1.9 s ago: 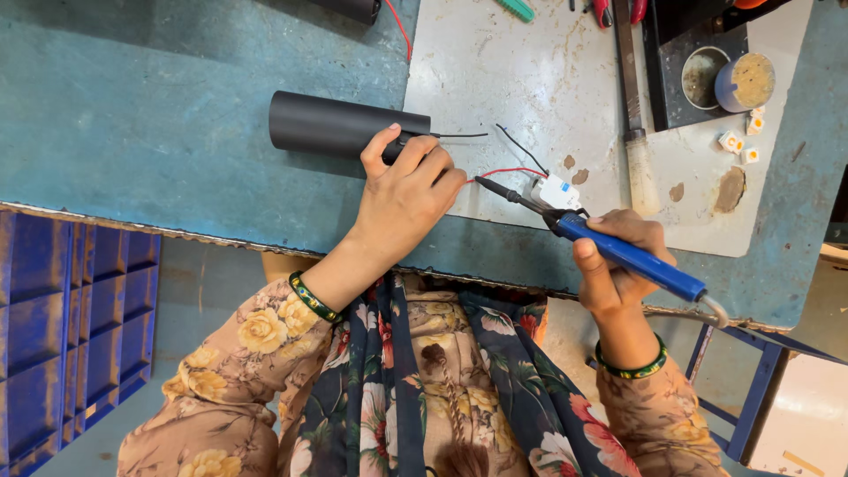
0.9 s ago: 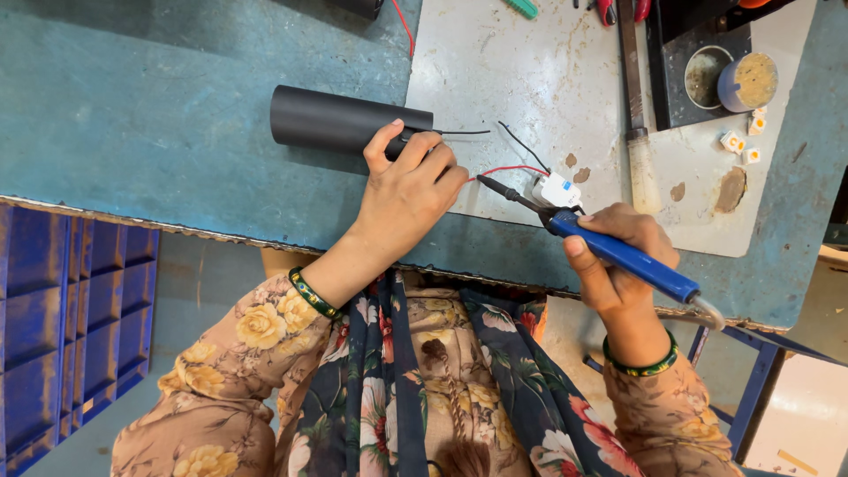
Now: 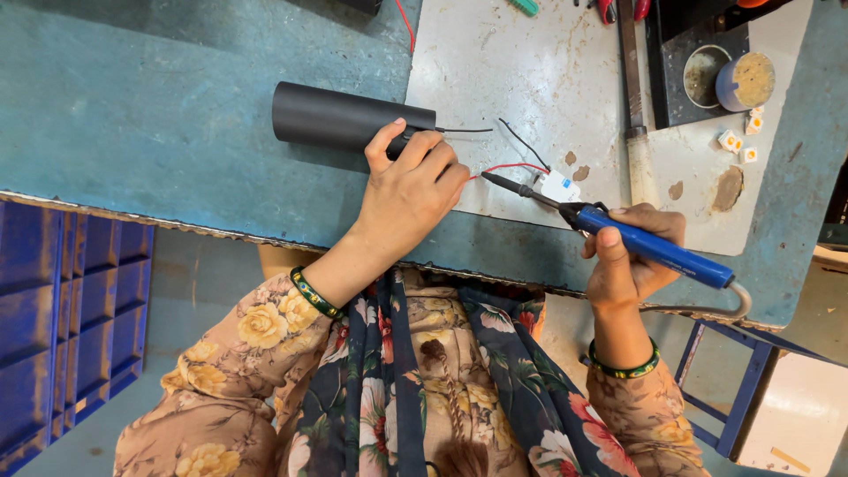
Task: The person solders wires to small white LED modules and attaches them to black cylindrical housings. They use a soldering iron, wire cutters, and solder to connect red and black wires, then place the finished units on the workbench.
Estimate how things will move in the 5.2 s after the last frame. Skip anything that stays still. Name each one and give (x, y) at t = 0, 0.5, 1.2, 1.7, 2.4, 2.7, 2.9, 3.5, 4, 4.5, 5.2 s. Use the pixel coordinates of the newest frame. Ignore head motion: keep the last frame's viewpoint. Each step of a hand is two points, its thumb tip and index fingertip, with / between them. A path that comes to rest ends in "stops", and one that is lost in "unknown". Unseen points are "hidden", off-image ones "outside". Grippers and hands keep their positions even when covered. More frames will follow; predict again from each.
blue soldering iron: (610, 229) (602, 247) (596, 249) (591, 249) (583, 245) (599, 250) (594, 251) (588, 251) (578, 254) (586, 252) (614, 248)
right hand: (608, 232)/(627, 218) (598, 254)/(622, 237) (593, 257)/(616, 241) (577, 252)/(603, 239) (565, 246)/(593, 232) (586, 256)/(615, 240) (582, 257)/(609, 243) (578, 259)/(604, 243) (567, 257)/(592, 242) (576, 258)/(602, 243) (608, 254)/(637, 238)

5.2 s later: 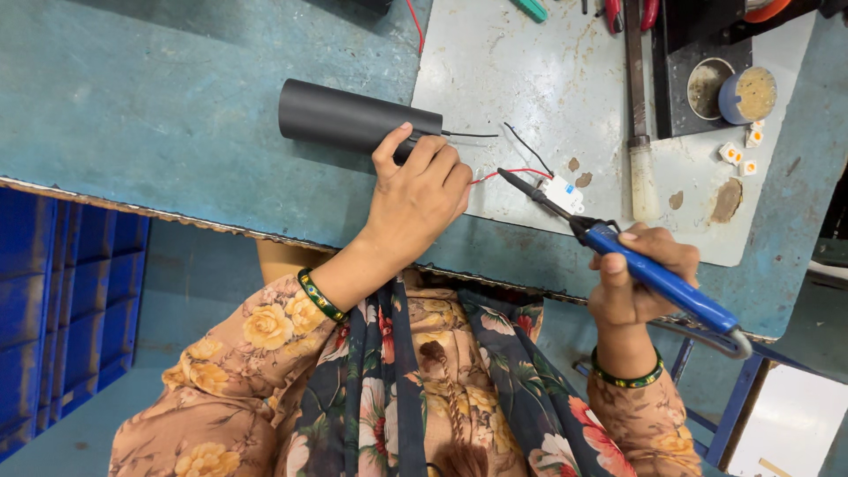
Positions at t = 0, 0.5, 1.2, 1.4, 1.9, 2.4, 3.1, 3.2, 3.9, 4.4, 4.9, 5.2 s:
blue soldering iron: (619, 252) (602, 250) (604, 250) (711, 244) outside outside stops
blue tub of flux paste: (747, 95) (747, 95) (747, 95) (747, 95) (747, 95) (747, 95) (734, 148) (640, 180) (518, 189) (514, 192) (699, 162) (774, 111)
black cylindrical housing: (359, 119) (360, 119) (358, 119) (361, 120) (373, 124) (378, 118) (380, 120) (378, 118) (373, 116) (373, 114) (381, 118) (389, 120)
left hand: (464, 178)/(457, 179) (464, 181)/(459, 180) (464, 183)/(462, 178) (474, 184)/(474, 174) (479, 190)/(483, 175) (482, 185)/(482, 175) (487, 186)/(486, 178) (485, 187)/(484, 180) stops
right hand: (611, 259)/(640, 243) (594, 255)/(618, 240) (596, 254)/(619, 239) (705, 249)/(731, 236) outside (769, 96)/(842, 96) (690, 162)/(766, 127) (608, 199)/(669, 158) (508, 217)/(531, 157) (502, 218)/(525, 159) (647, 178)/(713, 149) (724, 110)/(780, 101)

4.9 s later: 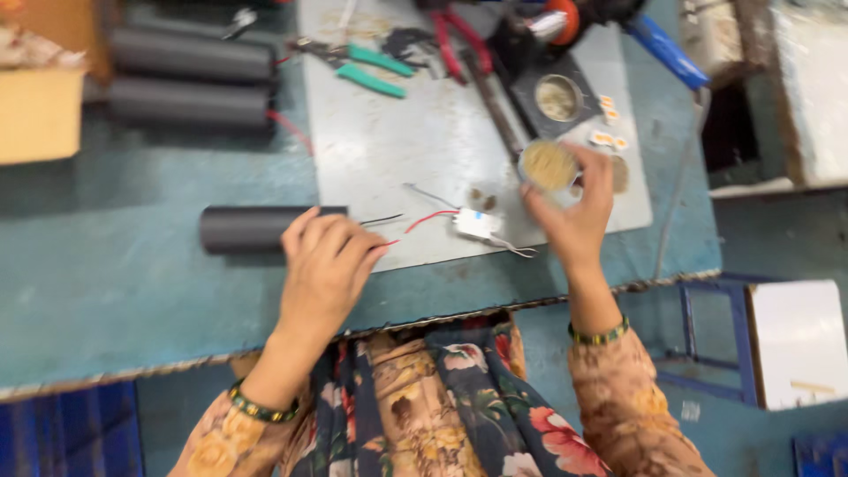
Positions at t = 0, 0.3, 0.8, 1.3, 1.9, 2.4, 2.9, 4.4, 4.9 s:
blue soldering iron: (639, 27) (639, 27) (639, 27) (671, 47) (510, 264) (496, 276) (488, 280) (469, 288) (465, 290)
blue tub of flux paste: (550, 168) (605, 103) (589, 100) stops
left hand: (386, 250)/(379, 243) (385, 252)/(382, 243) (387, 248)/(382, 240) (386, 259)/(383, 257) stops
right hand: (530, 190)/(565, 151) (577, 112)/(614, 91) (628, 88)/(669, 72) (692, 65)/(677, 66) (552, 269)/(563, 240) (534, 285)/(548, 258) (524, 291)/(540, 267) (514, 299)/(530, 273) (513, 298)/(527, 270)

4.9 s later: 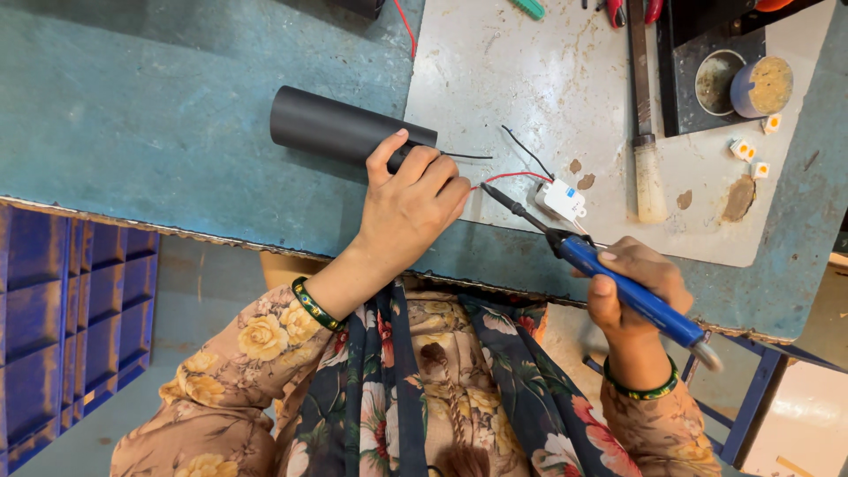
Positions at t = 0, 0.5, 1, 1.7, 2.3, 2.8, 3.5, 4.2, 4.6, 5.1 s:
blue soldering iron: (594, 264) (590, 260) (601, 260) (637, 249) (710, 208) (672, 162) (615, 112) (604, 130) (651, 142) (608, 132)
left hand: (464, 189)/(457, 191) (463, 189)/(458, 191) (463, 187)/(457, 191) (462, 187)/(458, 191) (468, 189)/(468, 174) (475, 142)/(471, 133) (472, 113)/(478, 113) (466, 117)/(466, 120) stops
right hand: (596, 280)/(620, 256) (595, 281)/(620, 255) (608, 278)/(633, 252) (662, 278)/(684, 251) (740, 257)/(739, 236) (692, 204)/(695, 183) (635, 151)/(638, 126) (621, 155)/(634, 135) (673, 161)/(680, 147) (627, 151)/(637, 133)

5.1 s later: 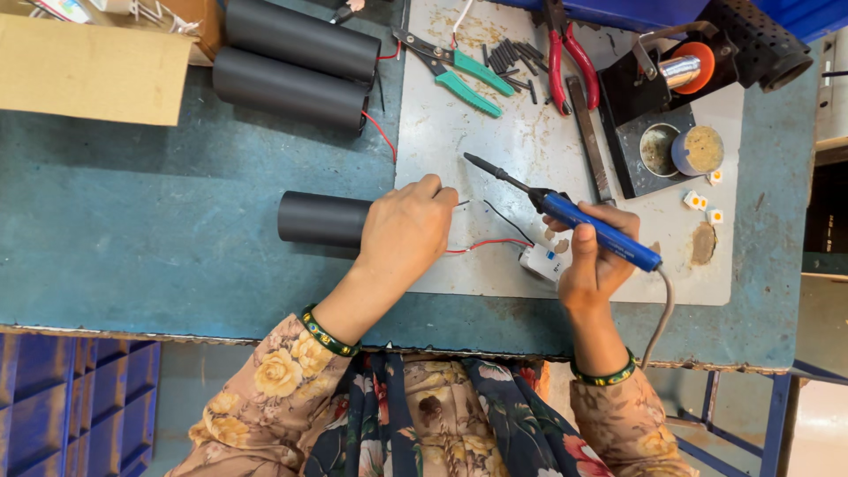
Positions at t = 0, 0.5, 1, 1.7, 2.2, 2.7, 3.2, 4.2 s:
blue soldering iron: (566, 211) (559, 191) (549, 167) (562, 170) (614, 200) (578, 179) (565, 177) (605, 196)
white LED driver module with wires: (542, 264) (542, 264) (542, 264) (542, 264) (542, 264) (529, 253) (524, 259) (537, 265)
left hand: (442, 210)/(442, 211) (440, 211)/(441, 212) (439, 212)/(441, 211) (441, 210)/(442, 211) (444, 209)/(446, 210) (452, 215)/(454, 213) (453, 219)/(454, 217) (511, 264)/(521, 250)
right hand: (583, 226)/(591, 209) (576, 207)/(582, 189) (554, 170)/(562, 163) (587, 169)/(584, 161) (653, 208)/(641, 200) (616, 218)/(604, 190) (613, 209)/(592, 182) (647, 238)/(627, 205)

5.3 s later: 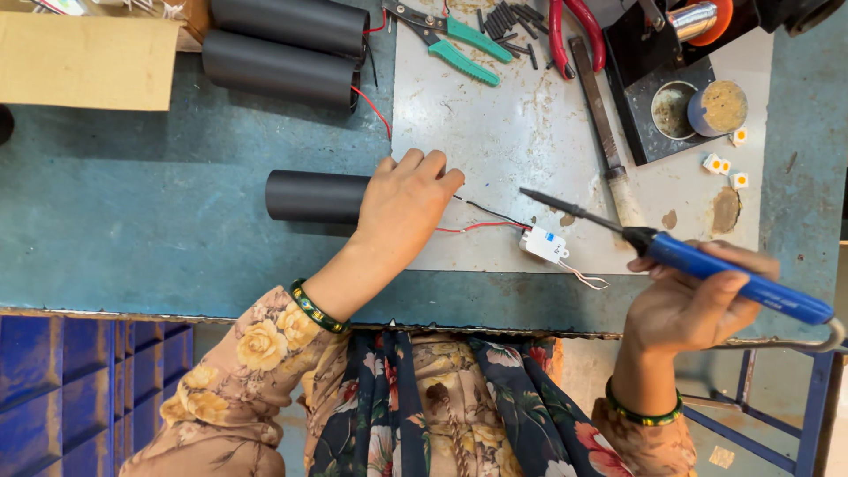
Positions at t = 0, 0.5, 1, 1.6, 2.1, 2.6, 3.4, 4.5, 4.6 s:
blue soldering iron: (676, 254) (585, 255) (569, 254) (559, 252) (539, 263) (564, 258) (536, 262) outside outside
right hand: (746, 285)/(711, 256) (598, 268)/(609, 241) (582, 269)/(592, 243) (572, 266)/(582, 243) (540, 276)/(558, 256) (573, 277)/(589, 248) (538, 275)/(556, 255) outside outside

